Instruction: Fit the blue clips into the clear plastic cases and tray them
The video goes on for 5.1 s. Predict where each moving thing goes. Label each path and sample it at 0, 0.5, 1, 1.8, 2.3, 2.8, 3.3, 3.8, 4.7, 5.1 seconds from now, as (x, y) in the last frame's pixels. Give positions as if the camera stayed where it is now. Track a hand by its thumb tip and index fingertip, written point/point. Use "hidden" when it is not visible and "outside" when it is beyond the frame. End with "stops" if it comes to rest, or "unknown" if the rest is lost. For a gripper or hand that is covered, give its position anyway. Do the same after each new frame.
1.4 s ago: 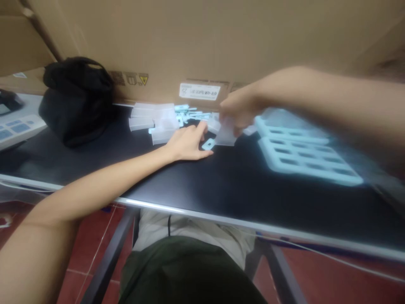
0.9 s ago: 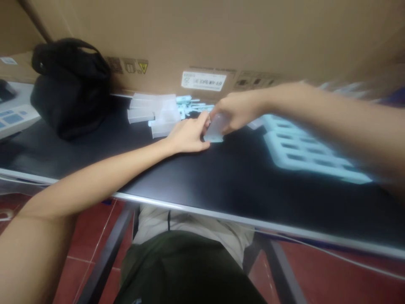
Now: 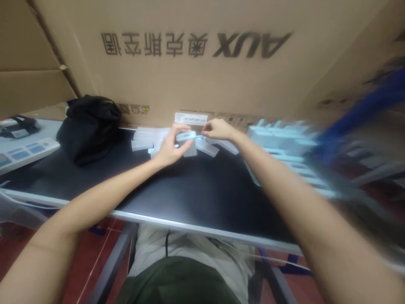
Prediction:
clear plastic case: (189, 148) (207, 164) (208, 160) (201, 157) hidden hidden hidden hidden hidden hidden
blue slotted lid: (186, 136) (211, 155) (208, 153) (206, 150) hidden hidden hidden hidden hidden hidden
blue stick clip: hidden hidden (213, 112) (205, 143) hidden hidden hidden hidden hidden hidden
clear plastic case: (207, 148) (207, 148) (207, 148) (207, 148) (207, 148) (207, 148) (207, 148) (207, 148) (215, 146) (218, 144)
left hand: (193, 142)/(190, 130) (203, 170)/(212, 153) (203, 170)/(209, 150) (202, 167)/(204, 149) (204, 168)/(204, 167) (200, 169)/(203, 169) (199, 169)/(202, 170) (199, 169)/(202, 169) (198, 159)/(198, 154) (202, 157)/(203, 151)
right hand: (204, 137)/(202, 137) (192, 143)/(192, 144) (211, 117)/(212, 101) (197, 152)/(204, 141) (287, 122)/(297, 119) (279, 140)/(293, 138) (286, 141)/(286, 138) (285, 140)/(283, 138) (218, 157)/(218, 150) (222, 150)/(225, 146)

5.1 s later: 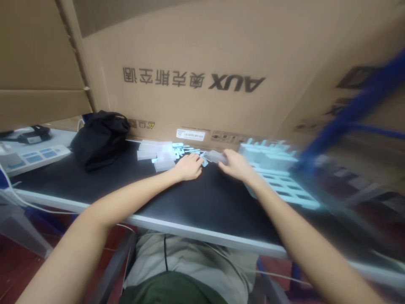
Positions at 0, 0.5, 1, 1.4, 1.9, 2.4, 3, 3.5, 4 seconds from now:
clear plastic case: (215, 157) (215, 157) (216, 158) (211, 166) (210, 167) (210, 165) (211, 159) (198, 142) (209, 161)
blue slotted lid: (204, 163) (207, 163) (209, 172) (208, 174) (209, 176) (208, 174) (198, 161) (196, 133) (211, 153)
left hand: (201, 168)/(202, 163) (205, 171)/(206, 166) (203, 172)/(205, 172) (205, 178)/(205, 167) (206, 178)/(206, 167) (206, 178)/(207, 167) (206, 165)/(204, 157) (198, 139)/(190, 129) (210, 158)/(207, 149)
right hand: (219, 162)/(221, 159) (217, 161)/(218, 155) (219, 159)/(221, 150) (218, 166)/(209, 157) (212, 165)/(206, 156) (212, 168)/(207, 158) (210, 166)/(210, 158) unknown

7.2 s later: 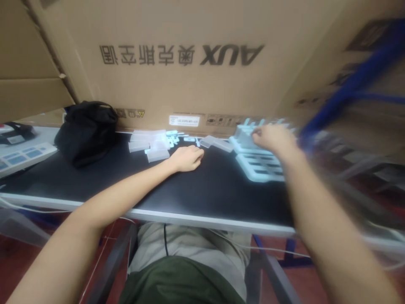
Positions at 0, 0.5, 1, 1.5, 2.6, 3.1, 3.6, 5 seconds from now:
clear plastic case: (219, 144) (219, 144) (219, 139) (221, 138) (211, 151) (212, 151) (211, 151) (191, 131)
blue slotted lid: hidden hidden hidden (185, 143) (205, 163) (206, 163) (206, 164) (191, 119)
left hand: (198, 159)/(199, 159) (166, 149)/(162, 144) (175, 145)/(171, 143) (178, 145)/(183, 142) (201, 165)/(196, 156) (201, 165)/(194, 156) (200, 166)/(194, 158) (196, 126)/(187, 114)
right hand: (256, 134)/(252, 136) (221, 151)/(224, 145) (220, 141)/(224, 138) (218, 141)/(219, 136) (212, 151)/(206, 146) (210, 152)/(214, 146) (208, 150)/(214, 146) (194, 140)/(195, 136)

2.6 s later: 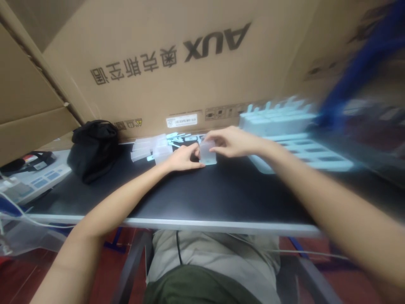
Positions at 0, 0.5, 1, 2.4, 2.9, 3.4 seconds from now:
clear plastic case: (208, 151) (208, 150) (207, 151) (180, 135) (203, 156) (201, 155)
blue slotted lid: (208, 163) (209, 163) (209, 164) (184, 121) (210, 146) (205, 146)
blue stick clip: hidden hidden hidden hidden (197, 126) (205, 138)
left hand: (205, 166)/(198, 157) (204, 166)/(196, 158) (204, 167)/(196, 159) (189, 128)/(179, 117) (212, 159)/(209, 146) (211, 162)/(201, 156)
right hand: (212, 150)/(206, 146) (209, 151)/(214, 144) (207, 149)/(215, 144) (196, 140)/(197, 136) (196, 122)/(200, 125) (204, 142)/(206, 137)

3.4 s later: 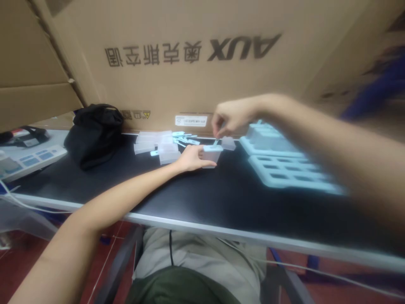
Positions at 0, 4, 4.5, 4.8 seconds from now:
left hand: (217, 166)/(207, 158) (257, 156)/(255, 145) (242, 150)/(255, 141) (241, 149)/(255, 139)

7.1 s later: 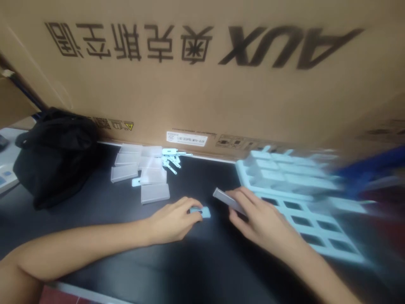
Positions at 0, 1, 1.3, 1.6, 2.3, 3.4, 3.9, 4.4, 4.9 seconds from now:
clear plastic case: (228, 200) (203, 206) (208, 208) (208, 209) (189, 228) hidden hidden hidden hidden
blue slotted lid: (201, 212) hidden hidden hidden (192, 222) (207, 222) (209, 223) (209, 224) (206, 222)
blue stick clip: hidden hidden hidden hidden hidden hidden hidden (202, 162) (214, 213)
left hand: (193, 221)/(199, 221) (192, 220)/(196, 209) (198, 221)/(201, 210) (196, 221)/(201, 210) (200, 246)/(201, 236) (202, 235)/(204, 229) (201, 233)/(208, 229) (201, 234)/(211, 219) (200, 232)/(207, 204)
right hand: (232, 208)/(224, 200) (218, 214)/(197, 197) (220, 217)/(197, 204) (215, 219)/(200, 209) (188, 162)/(185, 158) (192, 158)/(190, 156) (196, 169)/(196, 166) (205, 175)/(204, 179) (210, 216)/(204, 219)

